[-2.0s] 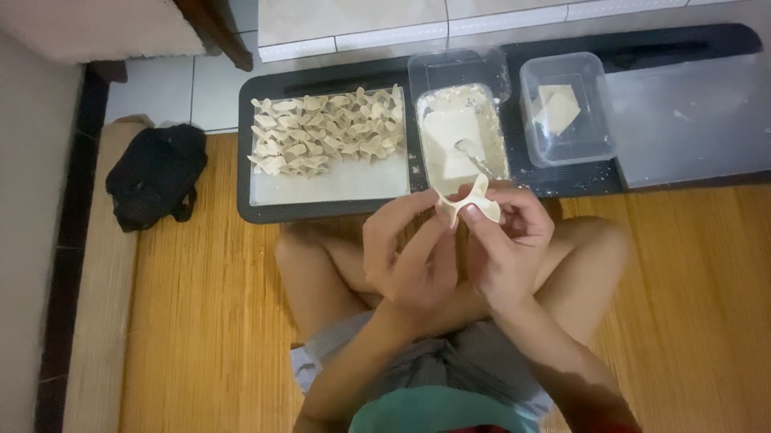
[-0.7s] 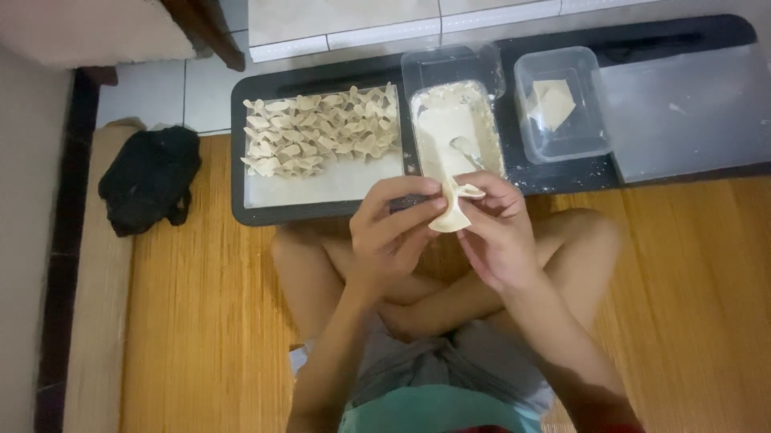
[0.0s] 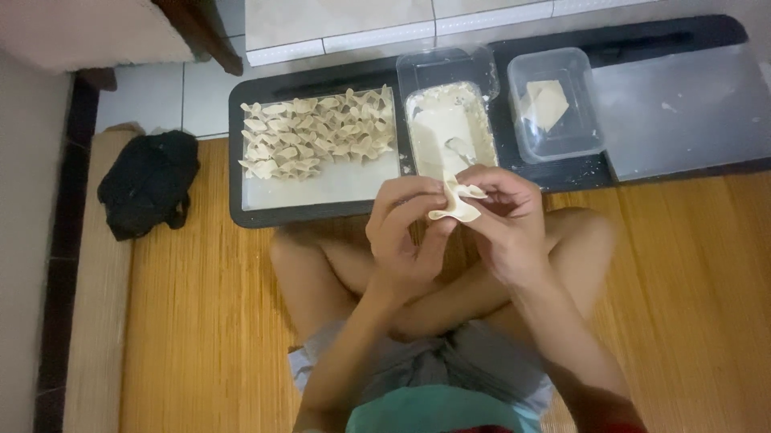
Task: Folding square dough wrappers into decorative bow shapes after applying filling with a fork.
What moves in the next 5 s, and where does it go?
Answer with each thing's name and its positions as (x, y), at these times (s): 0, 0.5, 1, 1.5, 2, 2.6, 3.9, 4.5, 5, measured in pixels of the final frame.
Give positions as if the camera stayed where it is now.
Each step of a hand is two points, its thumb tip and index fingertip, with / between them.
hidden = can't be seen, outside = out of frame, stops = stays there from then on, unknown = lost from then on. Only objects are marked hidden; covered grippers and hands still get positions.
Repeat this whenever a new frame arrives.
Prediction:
folded dough wrapper bow: (457, 202) (459, 199) (461, 192) (462, 200) (471, 222) (466, 216) (472, 211) (477, 205) (451, 238)
left hand: (457, 216)/(446, 201) (439, 215)/(445, 206) (452, 227)/(432, 221) (460, 213)/(454, 213) (455, 230)/(460, 233) (443, 232)/(446, 214) (447, 236)/(455, 208) (455, 238)/(465, 198) (442, 240)/(446, 203)
right hand: (456, 204)/(463, 190) (456, 204)/(466, 190) (458, 191)/(477, 186) (457, 202)/(507, 178) (464, 225)/(512, 183) (465, 216)/(503, 196) (466, 204)/(492, 197) (473, 201)/(486, 192) (449, 245)/(433, 201)

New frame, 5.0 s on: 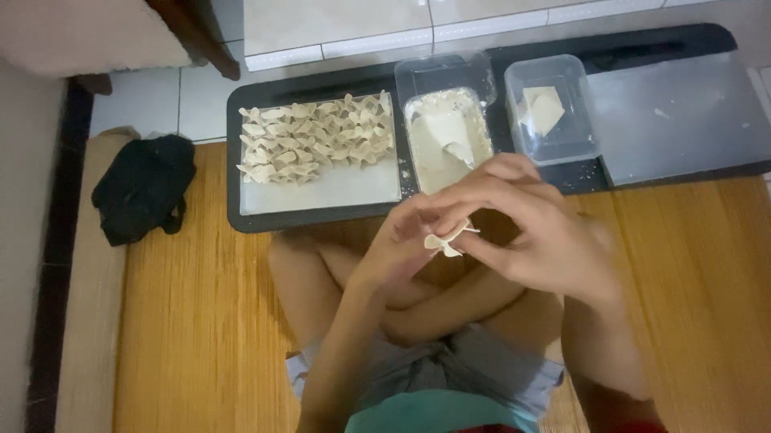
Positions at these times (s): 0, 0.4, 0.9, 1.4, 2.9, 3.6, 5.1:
folded dough wrapper bow: (448, 239) (437, 224) (438, 223) (441, 234) (445, 232) (437, 221) (443, 212)
left hand: (439, 242)/(443, 205) (433, 236)/(429, 216) (434, 228)/(431, 221) (435, 245)/(434, 229) (444, 245)/(410, 202) (443, 226)/(400, 173) (444, 232)/(437, 216)
right hand: (446, 247)/(430, 203) (445, 228)/(457, 194) (441, 232)/(447, 210) (449, 239)/(448, 222) (460, 229)/(470, 222) (455, 212)/(464, 212) (443, 218)/(445, 216)

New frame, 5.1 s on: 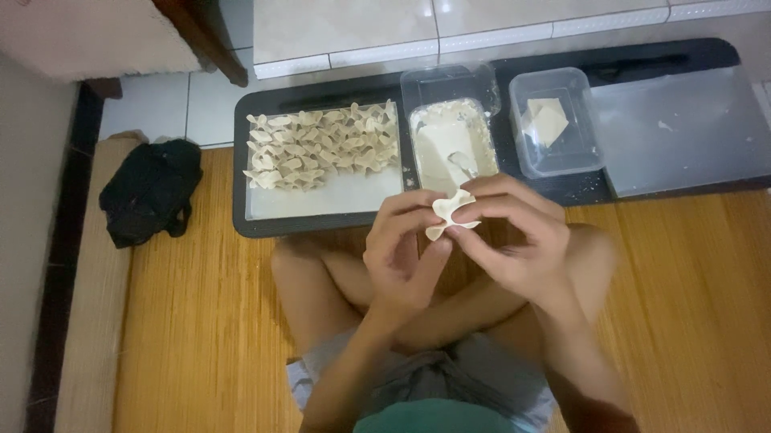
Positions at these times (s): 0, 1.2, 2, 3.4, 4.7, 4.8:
folded dough wrapper bow: (451, 215) (437, 222) (438, 228) (407, 228) stops
left hand: (451, 235)/(445, 219) (429, 226)/(389, 211) (430, 231)/(397, 207) (400, 240)/(368, 225) (403, 229)/(368, 210) (404, 230)/(369, 211)
right hand: (450, 221)/(452, 219) (454, 218)/(461, 204) (441, 222)/(440, 217) (413, 231)/(416, 225) stops

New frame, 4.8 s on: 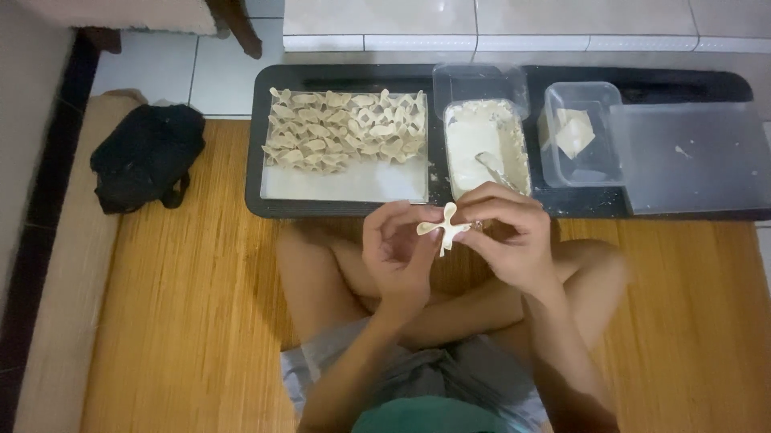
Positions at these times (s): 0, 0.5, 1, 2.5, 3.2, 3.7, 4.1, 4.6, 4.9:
folded dough wrapper bow: (445, 227) (435, 223) (460, 227) (369, 176) (362, 163) (357, 162) (357, 160) (364, 164) (365, 163)
left hand: (439, 228)/(408, 205) (429, 228)/(391, 216) (438, 235)/(405, 201) (359, 200)/(353, 189) (361, 191)/(337, 177) (338, 186)/(329, 162) (334, 170)/(337, 148) (335, 167)/(347, 154) (338, 167)/(346, 161)
right hand: (450, 231)/(455, 223) (443, 241)/(455, 223) (456, 226)/(468, 218) (373, 183)/(374, 175) (370, 177)/(370, 166) (364, 174)/(370, 161) (347, 175)/(370, 145) (374, 170)/(370, 140) (375, 168)/(377, 140)

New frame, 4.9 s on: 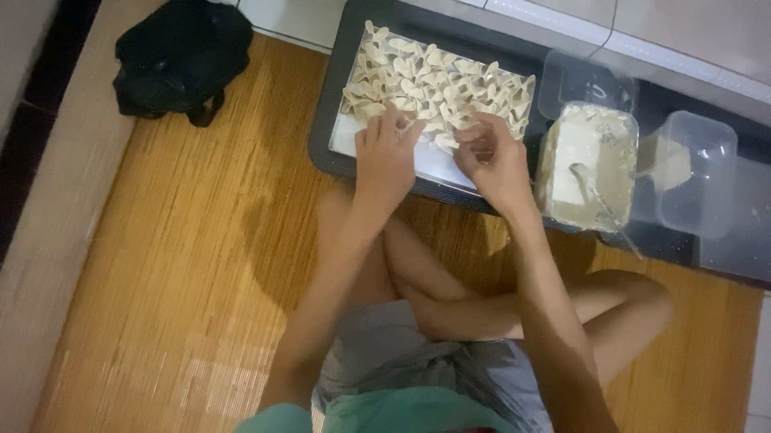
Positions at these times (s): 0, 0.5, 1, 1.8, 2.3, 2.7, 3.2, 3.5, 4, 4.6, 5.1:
folded dough wrapper bow: (421, 127) (421, 127) (421, 127) (413, 129) (411, 130) (410, 127) (432, 143) (440, 193) (458, 220) (461, 213) (455, 202)
left hand: (413, 133)/(421, 129) (427, 156)/(430, 144) (419, 158)/(421, 143) (405, 150)/(403, 144) (403, 149)/(402, 139) (401, 148)/(400, 139) (417, 165)/(406, 148) (434, 200)/(433, 196) (451, 221)/(451, 213) (454, 225)/(455, 220) (444, 220)/(444, 212)
right hand: (457, 150)/(470, 118) (454, 141)/(462, 117) (448, 151)/(461, 121) (416, 147)/(420, 130) (415, 145)/(414, 130) (426, 134)/(416, 127) (447, 130)/(439, 125) (456, 195)/(452, 175) (460, 215)/(461, 211) (463, 212)/(473, 186) (456, 208)/(461, 203)

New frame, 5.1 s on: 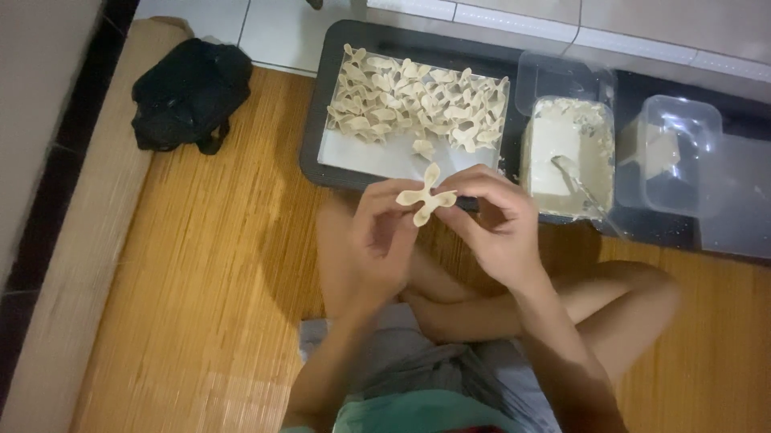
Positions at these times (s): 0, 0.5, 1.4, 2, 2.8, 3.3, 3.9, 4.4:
folded dough wrapper bow: (424, 148) (424, 148) hidden hidden (417, 143) (413, 136) stops
folded dough wrapper bow: (428, 196) (436, 209) (412, 148) (399, 136) (398, 125) stops
left hand: (421, 214)/(420, 207) (439, 217)/(411, 200) (372, 181)/(360, 158) (396, 177)/(396, 159) (414, 174)/(399, 150) stops
right hand: (434, 204)/(437, 198) (439, 211)/(439, 204) (426, 151)/(421, 139) (408, 138)/(404, 133) (432, 155)/(428, 145) (425, 143)/(426, 125) (417, 156)/(425, 130) (419, 150)/(427, 127)

